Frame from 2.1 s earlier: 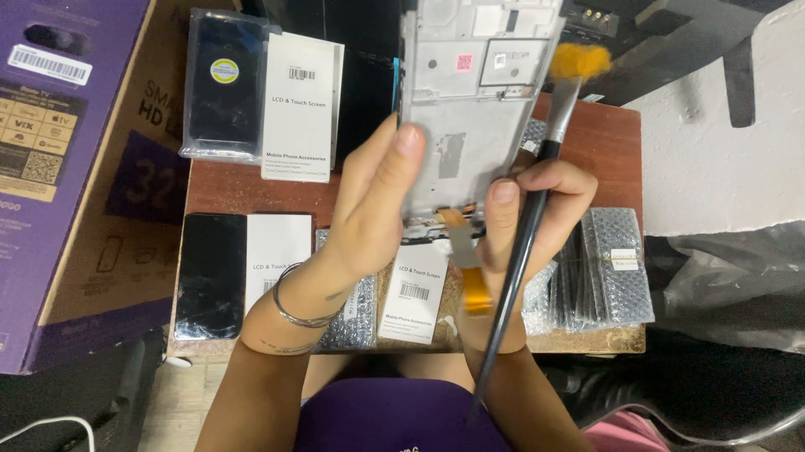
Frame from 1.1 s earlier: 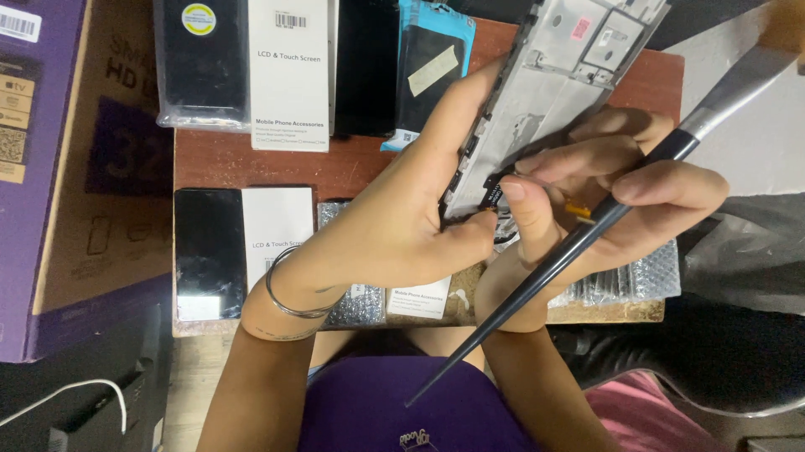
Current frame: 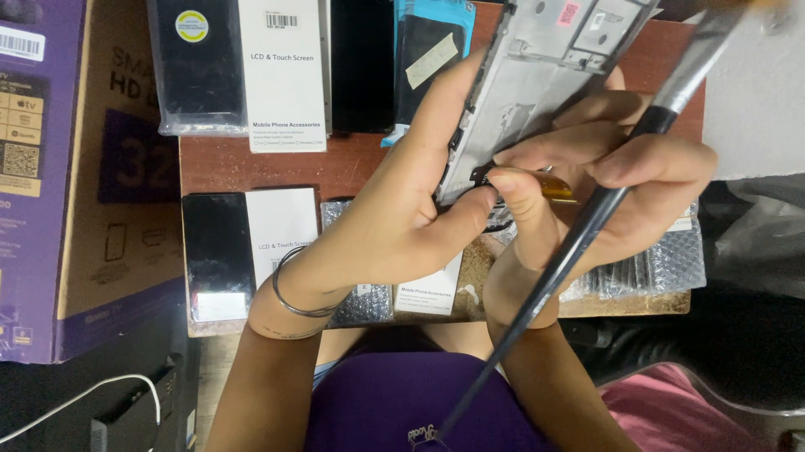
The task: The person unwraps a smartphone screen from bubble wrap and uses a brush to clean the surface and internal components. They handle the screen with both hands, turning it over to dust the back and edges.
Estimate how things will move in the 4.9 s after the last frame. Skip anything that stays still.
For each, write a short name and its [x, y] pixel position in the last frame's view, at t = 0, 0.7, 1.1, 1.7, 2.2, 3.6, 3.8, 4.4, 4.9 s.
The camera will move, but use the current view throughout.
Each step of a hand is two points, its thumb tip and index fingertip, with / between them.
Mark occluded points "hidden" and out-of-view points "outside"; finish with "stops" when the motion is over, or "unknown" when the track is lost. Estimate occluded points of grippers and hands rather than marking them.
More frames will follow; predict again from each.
smartphone screen assembly with grey frame: [538, 82] [547, 83] [545, 88] [546, 93] [553, 92] [565, 99] stops
black-handled brush with orange bristles: [596, 211] [611, 208] [612, 209] [613, 209] [612, 191] [628, 189] [648, 214] [662, 226] [635, 210]
left hand: [495, 182]/[500, 48] [480, 200]/[505, 54] [492, 191]/[501, 54] [490, 195]/[504, 57] [499, 180]/[516, 60] [502, 170]/[509, 71] [503, 170]/[521, 69] [494, 173]/[522, 73] [489, 184]/[527, 81]
right hand: [505, 162]/[610, 173] [508, 173]/[620, 192] [496, 182]/[611, 192] [495, 217]/[609, 202] [521, 294]/[592, 203] [564, 148]/[673, 189] [578, 141]/[651, 201] [540, 183]/[662, 222] [562, 122]/[652, 188]

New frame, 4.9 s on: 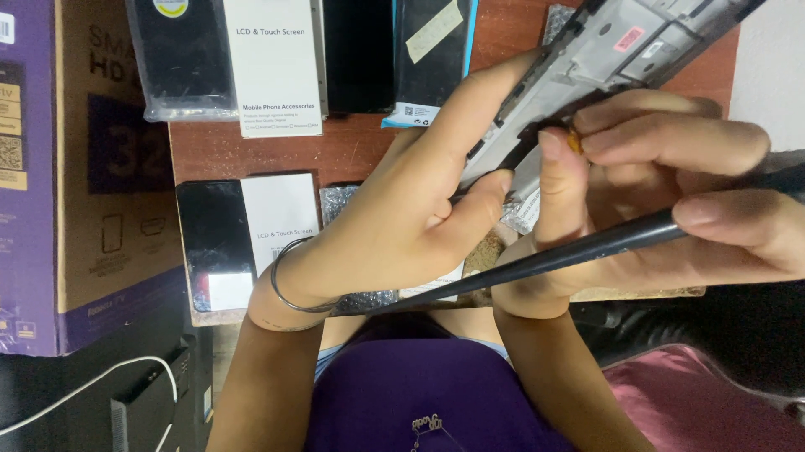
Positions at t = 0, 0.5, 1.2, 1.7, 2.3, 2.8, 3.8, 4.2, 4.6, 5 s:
smartphone screen assembly with grey frame: [589, 83] [583, 83] [583, 92] [564, 90] [576, 101] [574, 97] [581, 111] [583, 107] [581, 106] [583, 97]
black-handled brush with orange bristles: [673, 223] [672, 216] [655, 210] [703, 226] [691, 241] [681, 229] [702, 266] [691, 260] [694, 261] [688, 250]
left hand: [495, 177]/[540, 57] [493, 180]/[533, 58] [493, 185]/[539, 66] [498, 174]/[521, 43] [510, 190]/[522, 66] [502, 212]/[535, 77] [504, 219]/[532, 82] [498, 208]/[530, 80] [501, 206]/[529, 78] [503, 188]/[532, 72]
right hand: [584, 111]/[697, 198] [554, 102]/[647, 149] [542, 119]/[700, 157] [551, 177]/[716, 205] [556, 172]/[588, 175] [557, 142]/[603, 158] [556, 244]/[582, 198] [554, 203]/[572, 199] [564, 247]/[577, 192] [631, 237]/[549, 193]

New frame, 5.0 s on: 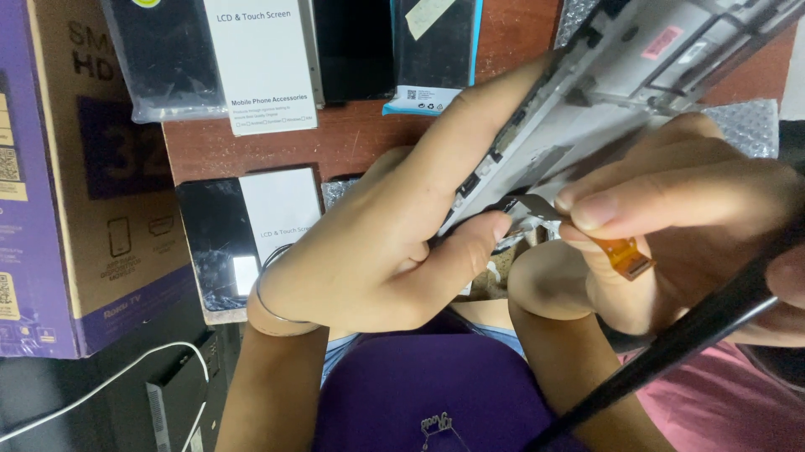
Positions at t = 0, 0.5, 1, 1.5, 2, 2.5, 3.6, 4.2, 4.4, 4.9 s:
smartphone screen assembly with grey frame: [606, 98] [613, 97] [610, 96] [602, 90] [613, 104] [614, 100] [637, 97] [594, 121] [587, 113] [594, 93]
black-handled brush with orange bristles: [742, 296] [719, 293] [714, 290] [719, 299] [721, 299] [722, 291] [796, 258] [641, 297] [638, 301] [630, 279]
left hand: [505, 213]/[540, 67] [496, 208]/[543, 60] [492, 210]/[548, 65] [488, 198]/[540, 56] [489, 210]/[542, 71] [483, 216]/[540, 70] [499, 216]/[573, 66] [528, 210]/[536, 79] [526, 181]/[531, 68] [518, 154]/[506, 101]
right hand: [666, 276]/[564, 211] [546, 193]/[623, 196] [547, 189]/[593, 184] [564, 188]/[588, 165] [587, 180]/[628, 179] [596, 168]/[633, 148] unknown

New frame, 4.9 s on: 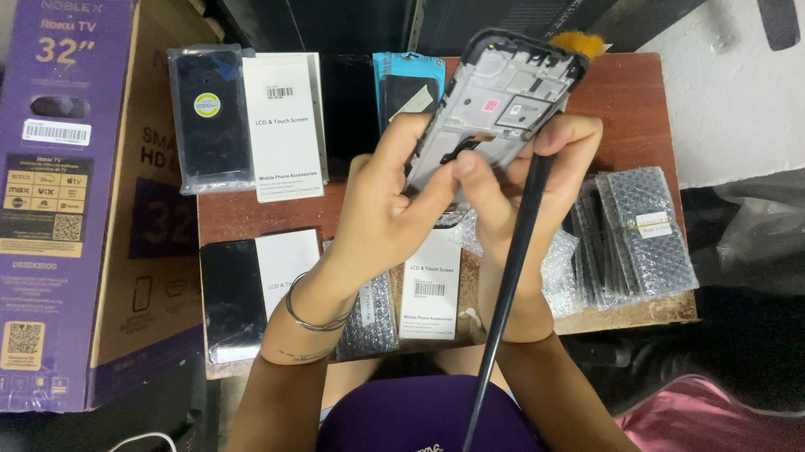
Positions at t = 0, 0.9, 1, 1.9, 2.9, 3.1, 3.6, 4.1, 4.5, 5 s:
smartphone screen assembly with grey frame: [485, 128] [485, 122] [483, 120] [488, 116] [478, 110] [458, 108] [470, 107] [489, 120] [464, 118] [475, 105]
black-handled brush with orange bristles: [523, 226] [527, 216] [521, 210] [549, 224] [550, 223] [505, 205] [519, 206] [563, 226] [625, 220] [565, 264]
left hand: [455, 168]/[445, 140] [443, 168]/[452, 115] [440, 164]/[450, 109] [442, 160]/[456, 116] [439, 151]/[446, 115] [419, 137]/[430, 100] [435, 142]/[442, 107] [467, 158]/[458, 126] [443, 141]/[428, 118] [449, 141]/[437, 126]
right hand: [472, 156]/[546, 153] [469, 150]/[548, 141] [466, 151]/[542, 138] [469, 144]/[537, 125] [465, 138]/[532, 121] [433, 171]/[509, 124] [442, 162]/[519, 119] [487, 132]/[544, 128] [653, 163]/[613, 140] [583, 271]/[540, 243]

